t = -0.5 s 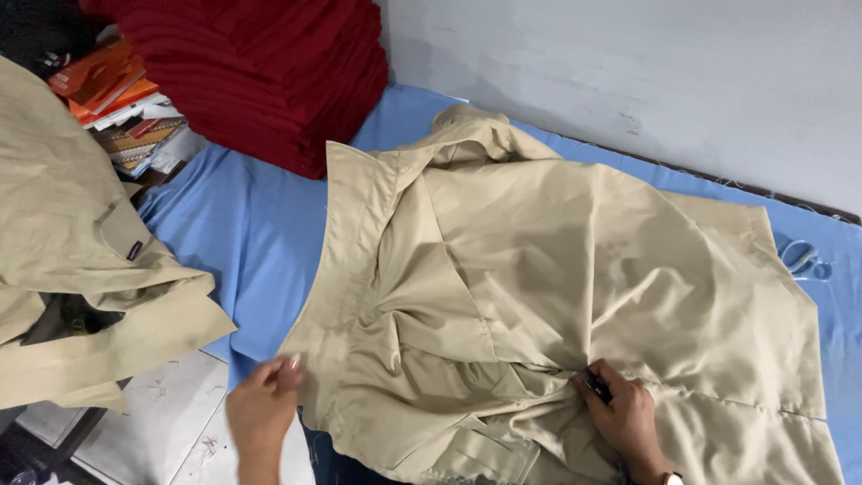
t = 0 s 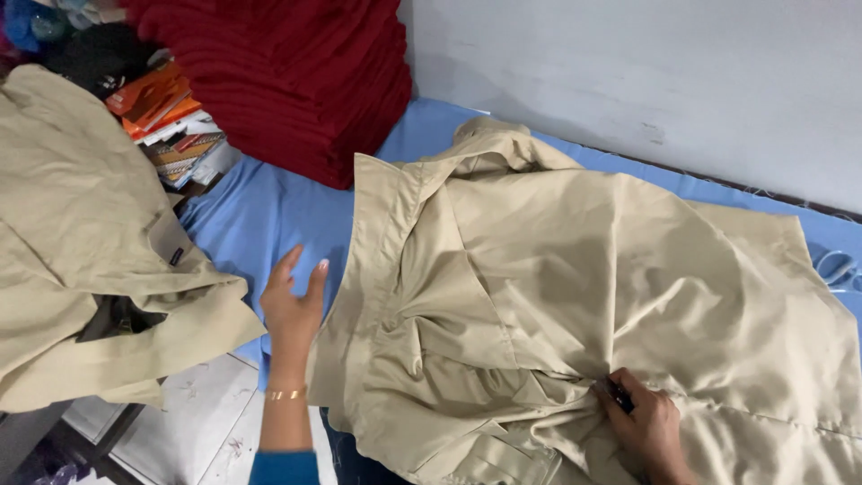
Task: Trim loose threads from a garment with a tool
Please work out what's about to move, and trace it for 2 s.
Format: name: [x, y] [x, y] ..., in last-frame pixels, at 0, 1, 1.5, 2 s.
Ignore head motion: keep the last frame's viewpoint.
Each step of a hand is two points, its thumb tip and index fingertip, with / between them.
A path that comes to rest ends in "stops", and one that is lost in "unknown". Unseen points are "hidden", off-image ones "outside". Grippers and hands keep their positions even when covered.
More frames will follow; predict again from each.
small black thread snips: [618, 393] [616, 385] [530, 331] [540, 304]
left hand: [322, 266]/[298, 249] [237, 399]/[226, 398] [497, 459]/[503, 417] [507, 383]/[471, 368]
right hand: [598, 391]/[611, 391] [603, 383]/[606, 375] [515, 330]/[523, 331] [515, 315]/[528, 310]

